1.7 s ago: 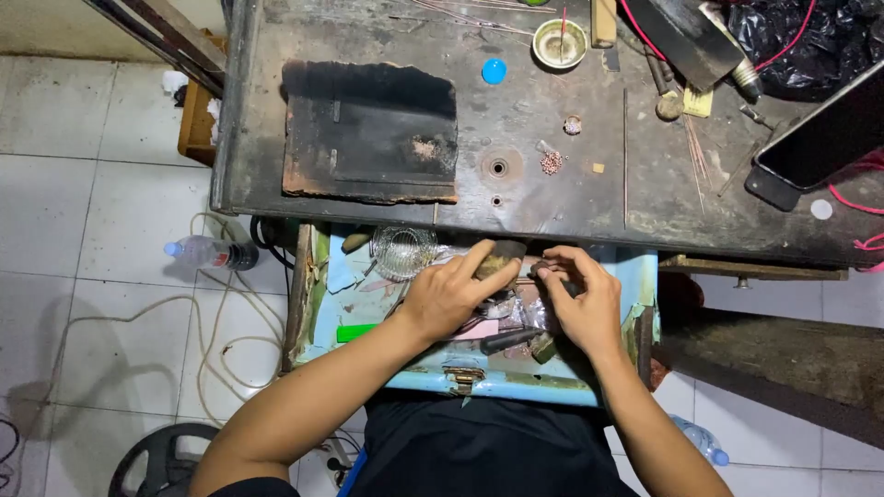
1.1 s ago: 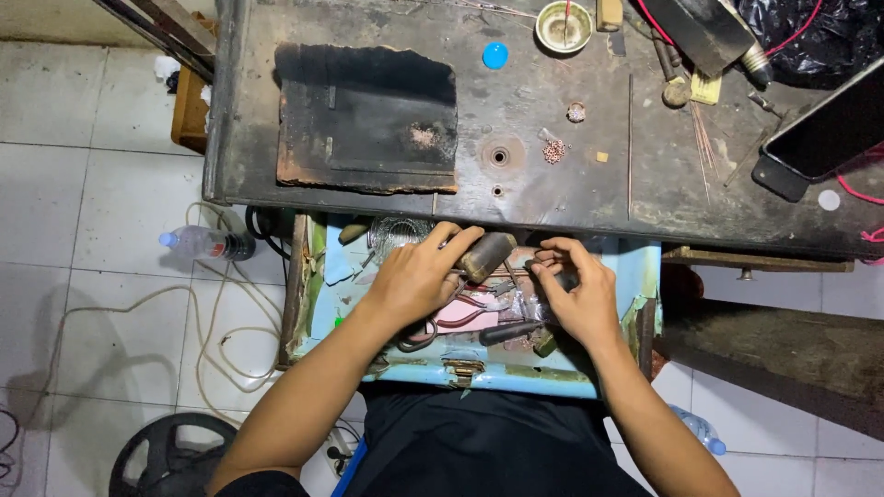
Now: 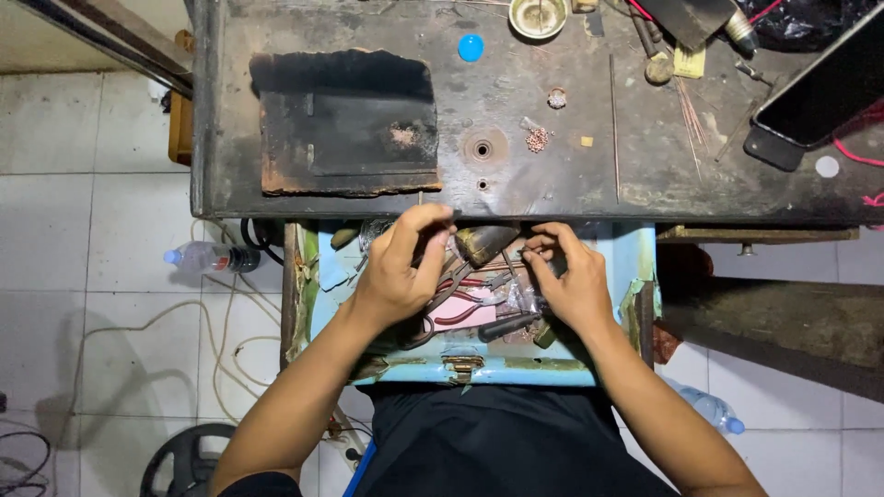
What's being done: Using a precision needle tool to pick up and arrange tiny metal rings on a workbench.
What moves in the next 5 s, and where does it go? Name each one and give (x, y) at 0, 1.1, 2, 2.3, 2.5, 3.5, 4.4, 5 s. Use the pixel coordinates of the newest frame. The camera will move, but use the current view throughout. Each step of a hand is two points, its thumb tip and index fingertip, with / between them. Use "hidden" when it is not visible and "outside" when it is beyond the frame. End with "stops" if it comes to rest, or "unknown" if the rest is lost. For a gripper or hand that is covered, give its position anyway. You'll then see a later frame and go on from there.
metal tweezers: hidden (494, 241) (413, 227) (405, 220) (403, 221) (417, 268) (420, 273) (425, 283)
left hand: (441, 232)/(453, 213) (496, 265)/(499, 250) (444, 216)/(448, 202) (436, 208)/(433, 197) (435, 209)/(433, 199) (449, 264)/(442, 259) (454, 275)/(447, 265) (461, 275)/(454, 268)
right hand: (528, 256)/(532, 234) (519, 241)/(517, 205) (563, 146)/(563, 135) (556, 135)/(555, 126) (553, 130)/(552, 126) (497, 237)/(520, 221) (492, 242)/(503, 238) (498, 236)/(504, 229)

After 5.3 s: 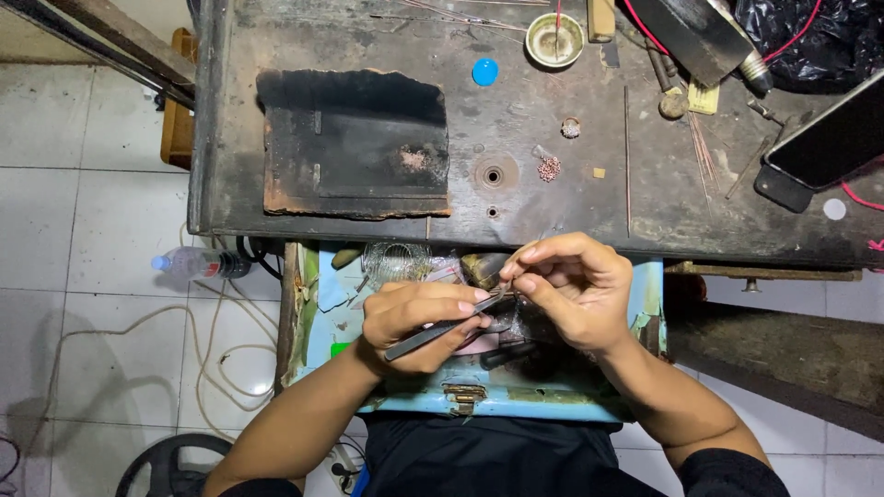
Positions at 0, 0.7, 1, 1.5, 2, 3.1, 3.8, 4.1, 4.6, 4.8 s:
metal tweezers: (443, 327) (444, 334) (446, 334) (446, 332) (398, 259) (399, 210) (377, 216) (392, 231) (437, 262) (441, 265)
left hand: (478, 319)/(472, 313) (462, 332)/(471, 327) (459, 333)/(472, 327) (456, 333)/(474, 323) (425, 229)/(420, 247) (414, 182)/(407, 197) (395, 187)/(396, 189) (410, 212)/(403, 203) (450, 259)/(441, 259) (450, 264)/(442, 263)
right hand: (518, 279)/(525, 261) (518, 283)/(535, 261) (518, 282)/(541, 260) (516, 275)/(533, 254) (563, 187)/(569, 177) (565, 166)/(560, 159) (567, 163)/(568, 162) (570, 158)/(575, 161) (517, 237)/(537, 240) (515, 243)/(545, 251)

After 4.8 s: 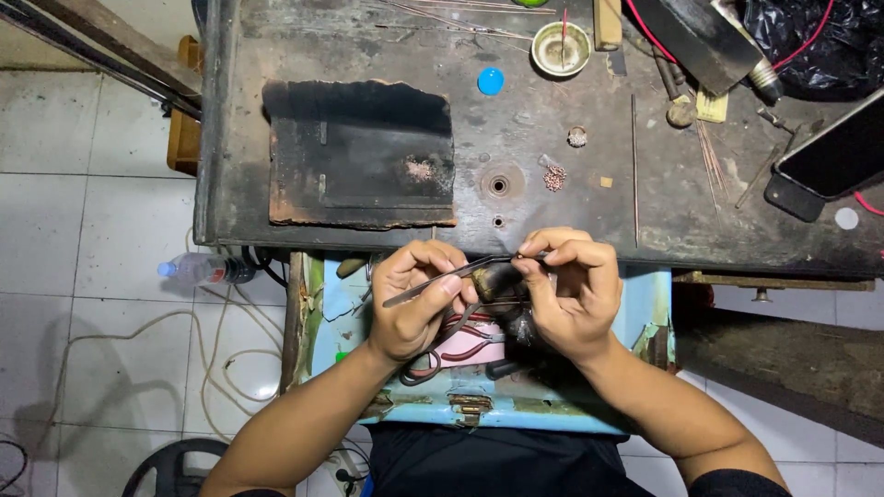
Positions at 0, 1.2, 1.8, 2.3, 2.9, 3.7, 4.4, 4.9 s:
metal tweezers: (445, 277) (438, 279) (433, 275) (436, 277) (417, 260) (389, 215) stops
left hand: (455, 277)/(446, 276) (453, 275)/(446, 276) (448, 269)/(444, 270) (453, 271)/(447, 270) (439, 250)/(429, 252) (399, 205)/(397, 204) stops
right hand: (520, 256)/(550, 265) (507, 264)/(551, 267) (501, 255)/(510, 258) (502, 257)/(510, 260) (513, 242)/(527, 239) (561, 193)/(565, 200) (558, 192)/(559, 199) (570, 186)/(570, 192)

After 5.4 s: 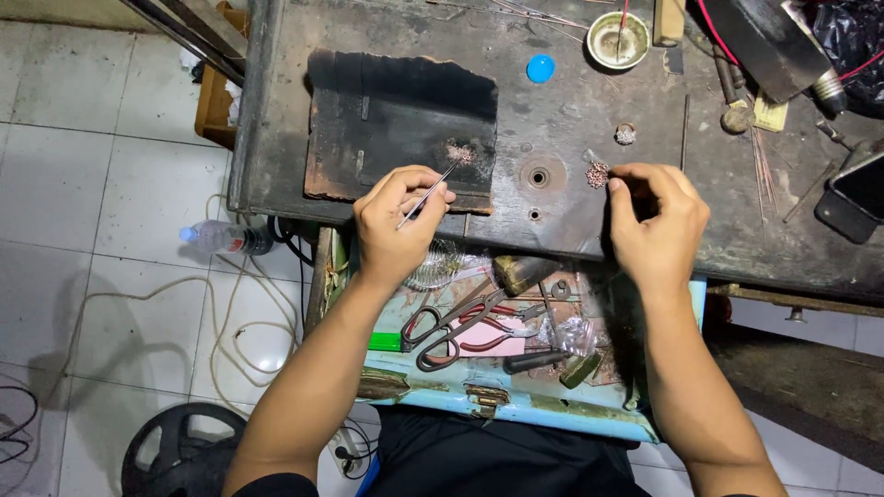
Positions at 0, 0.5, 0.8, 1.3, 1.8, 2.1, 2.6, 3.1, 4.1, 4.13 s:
metal tweezers: (427, 196) (423, 195) (408, 196) (426, 207) (452, 226) (457, 233) (479, 274) (478, 274) (471, 268) (471, 268)
left hand: (436, 187)/(436, 186) (431, 185)/(428, 187) (422, 181)/(417, 185) (444, 196)/(437, 197) (472, 218)/(464, 218) (478, 226)/(470, 225) (496, 275)/(486, 268) (495, 275)/(485, 270) (486, 268)/(480, 267) (486, 268)/(481, 267)
right hand: (618, 180)/(616, 171) (617, 174)/(610, 162) (614, 174)/(614, 166) (611, 172)/(614, 173) (620, 173)/(620, 176) (627, 170)/(625, 172) (563, 257)/(583, 253) (560, 266)/(594, 266) (550, 262)/(555, 262) (550, 262)/(555, 263)

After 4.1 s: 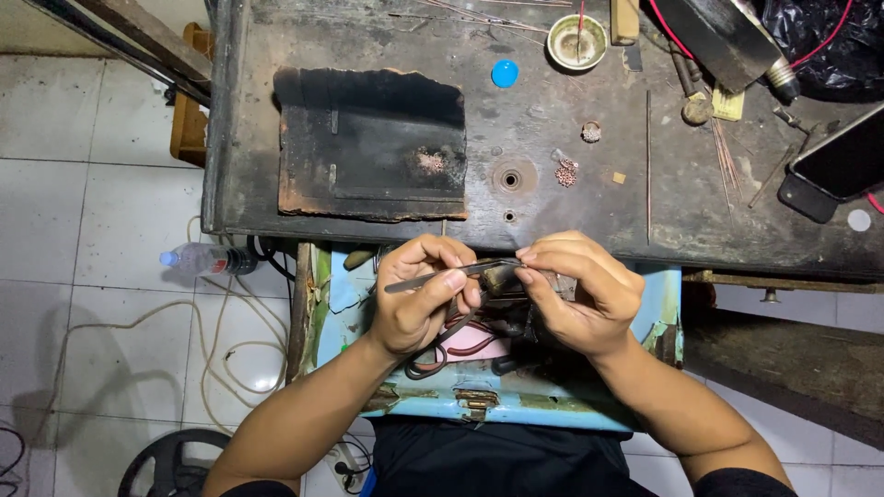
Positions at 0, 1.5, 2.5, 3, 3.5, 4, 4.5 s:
metal tweezers: (446, 273) (448, 276) (398, 211) stops
left hand: (461, 273)/(456, 272) (463, 275)/(458, 272) (413, 198)/(408, 194) (417, 199)/(411, 193) (413, 198)/(408, 197) stops
right hand: (522, 262)/(527, 263) (516, 261)/(526, 267) (570, 212)/(569, 211) (574, 207)/(570, 205) stops

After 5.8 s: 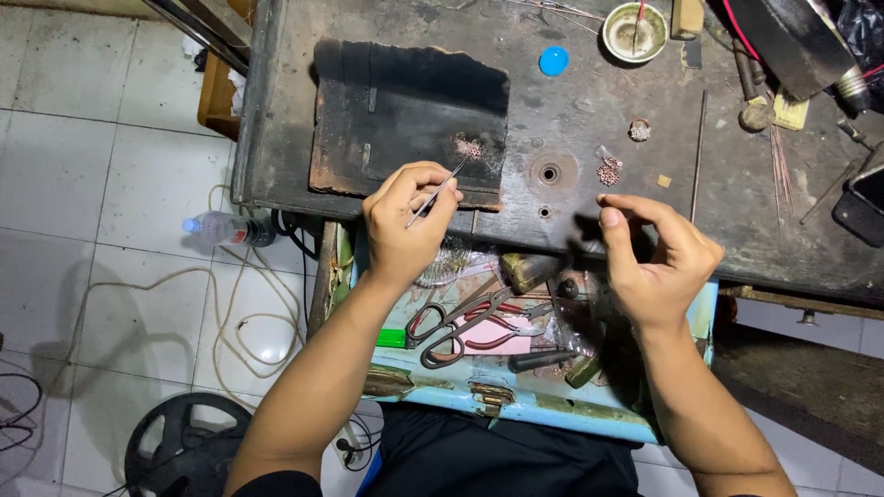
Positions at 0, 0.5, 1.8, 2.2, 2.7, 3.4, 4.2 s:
metal tweezers: (437, 192) (436, 192) (430, 196) (431, 204) (443, 208) (505, 322) (534, 320)
left hand: (452, 185)/(450, 184) (452, 184)/(450, 183) (442, 179)/(441, 181) (445, 187)/(438, 187) (457, 193)/(449, 196) (513, 322)/(511, 317) (521, 341)/(524, 335)
right hand: (612, 205)/(609, 204) (622, 201)/(616, 200) (653, 182)/(647, 173) (629, 179)/(631, 174) (631, 177)/(633, 176) (590, 274)/(610, 266) (583, 284)/(609, 273)

